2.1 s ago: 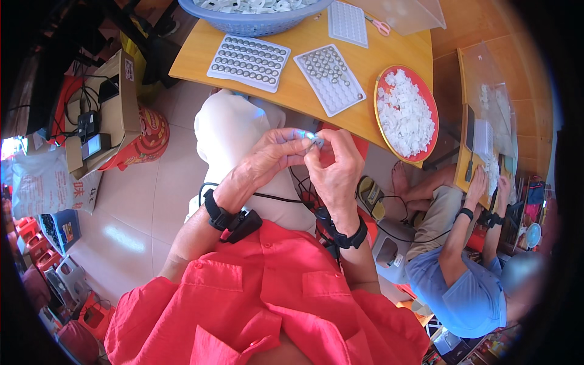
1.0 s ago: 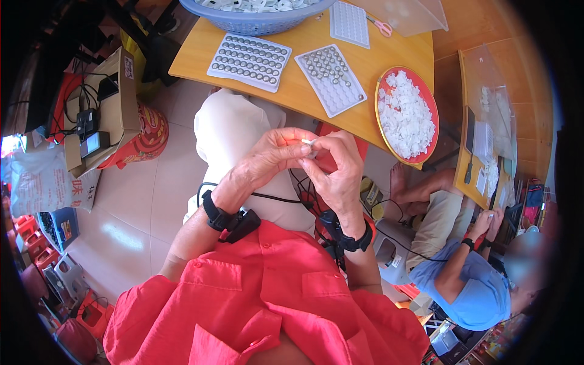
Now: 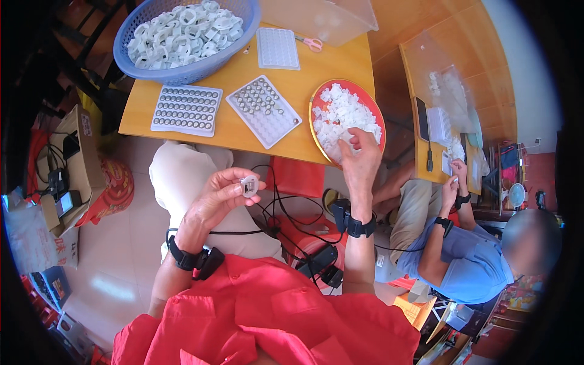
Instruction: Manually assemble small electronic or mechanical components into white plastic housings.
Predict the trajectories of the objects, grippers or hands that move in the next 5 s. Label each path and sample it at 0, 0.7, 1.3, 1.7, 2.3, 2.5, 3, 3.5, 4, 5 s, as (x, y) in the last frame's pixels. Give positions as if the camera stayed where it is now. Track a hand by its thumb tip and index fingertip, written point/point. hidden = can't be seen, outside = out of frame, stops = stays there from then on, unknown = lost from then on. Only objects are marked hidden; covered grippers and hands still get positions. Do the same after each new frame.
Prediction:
small white plastic cover: hidden (348, 137) (299, 158) (274, 168) (276, 171) (275, 172) (268, 170) (270, 176) (271, 172) (255, 187)
right hand: (344, 142)/(351, 133) (351, 140)/(354, 128) (306, 157)/(297, 142) (280, 167)/(269, 156) (279, 172)/(273, 162) (280, 172)/(273, 161) (273, 171)/(267, 159) (271, 175)/(269, 170) (277, 170)/(275, 161) (264, 185)/(258, 176)

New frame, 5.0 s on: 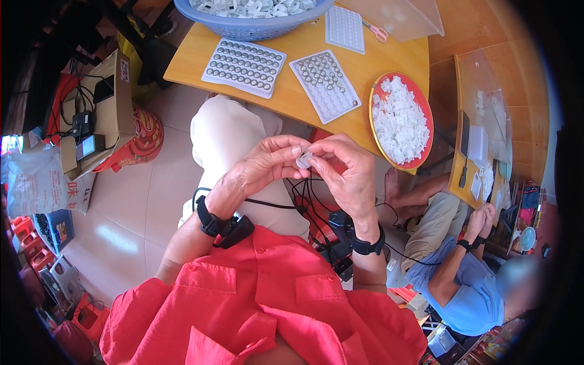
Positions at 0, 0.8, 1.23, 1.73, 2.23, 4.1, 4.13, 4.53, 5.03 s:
round white plastic housing: (303, 159) (308, 155) (306, 152) stops
right hand: (315, 159)/(313, 148) (314, 155)/(323, 149) (309, 152)/(314, 148) stops

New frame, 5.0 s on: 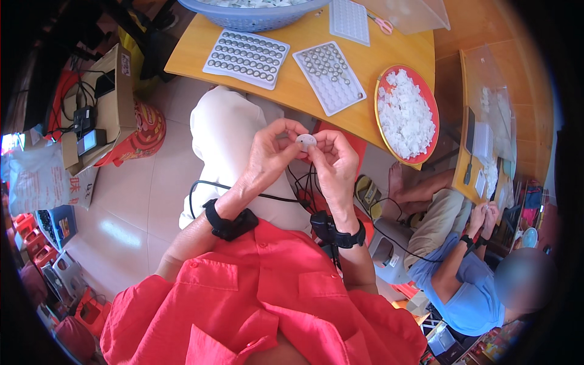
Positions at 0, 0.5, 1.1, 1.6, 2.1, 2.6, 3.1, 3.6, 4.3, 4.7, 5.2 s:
round white plastic housing: (306, 142) (302, 136) (290, 129) (342, 117) (410, 25) hidden hidden hidden hidden hidden hidden
round white plastic housing: hidden hidden hidden hidden hidden hidden hidden hidden (283, 8) (294, 123) (292, 138)
left hand: (301, 145)/(305, 132) (295, 141)/(300, 130) (287, 134)/(292, 120) (288, 118)/(284, 98) (281, 132)/(280, 119) (285, 135)/(285, 123) (289, 134)/(288, 121) (291, 135)/(290, 121) (282, 118)/(291, 101) (276, 107)/(311, 115) (277, 130)/(303, 121)
right hand: (309, 145)/(312, 140) (308, 140)/(311, 135) (301, 132)/(306, 129) (352, 128)/(361, 128) (421, 34)/(422, 31) outside (331, 59)/(330, 62) outside (296, 13)/outside (304, 141)/(298, 133) (294, 156)/(310, 124)

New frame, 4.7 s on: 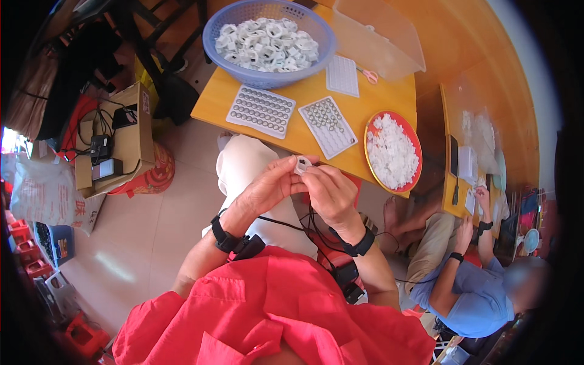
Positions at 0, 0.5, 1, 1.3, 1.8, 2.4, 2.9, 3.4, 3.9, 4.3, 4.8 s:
round white plastic housing: (303, 165) (303, 177) (303, 181) (302, 189) (304, 180) (302, 181) (305, 174) (307, 176) stops
left hand: (289, 153)/(315, 159) (292, 171)/(310, 164) (290, 176)/(306, 170) (292, 177)/(302, 174) (293, 171)/(305, 168) (291, 172)/(304, 169) (295, 172)/(308, 162) (299, 177)/(309, 163) (302, 183)/(309, 169) stops
right hand: (311, 179)/(308, 173) (304, 192)/(316, 166) (299, 195)/(304, 168) (303, 200)/(303, 175) (344, 136)/(347, 130) (342, 135)/(345, 134) (328, 169)/(327, 164) (315, 181)/(317, 174) (315, 185)/(317, 179) stops

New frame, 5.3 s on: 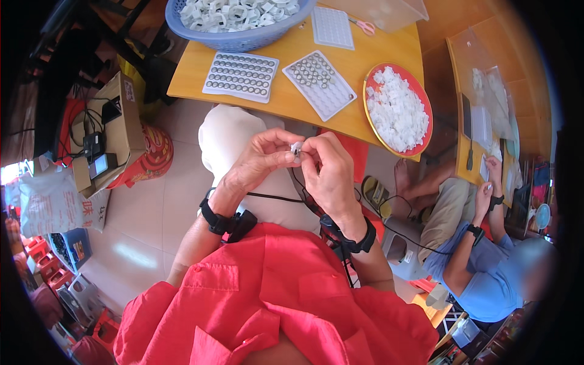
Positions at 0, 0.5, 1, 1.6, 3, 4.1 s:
left hand: (292, 155)/(298, 141) (292, 157)/(299, 141) (291, 155)/(299, 141) (296, 156)/(302, 143) (293, 143)/(304, 140) (290, 138)/(305, 136)
right hand: (305, 155)/(307, 150) (309, 155)/(308, 151) (307, 158)/(314, 155) (308, 157)/(308, 156) (359, 96)/(357, 93) (357, 91)/(352, 90)

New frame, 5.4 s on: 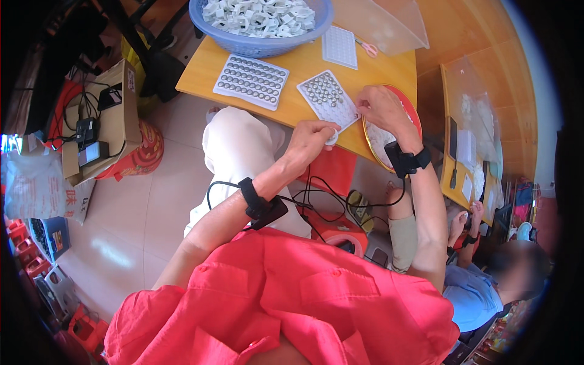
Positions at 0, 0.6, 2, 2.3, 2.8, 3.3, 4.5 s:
round white plastic housing: (331, 138) (330, 138) (325, 135) (311, 136) (305, 155) stops
silver button cell battery: hidden hidden hidden (311, 138) (305, 158) hidden hidden
left hand: (333, 130)/(338, 130) (333, 131)/(338, 130) (328, 128)/(333, 128) (309, 127)/(319, 129) (297, 147)/(309, 145) (298, 153)/(308, 145) (301, 159)/(309, 149)
right hand: (364, 108)/(364, 107) (364, 118)/(359, 113) (350, 115)/(351, 113) (355, 113)/(352, 108) (322, 157)/(324, 152) (317, 157)/(320, 155) (315, 162)/(319, 160)

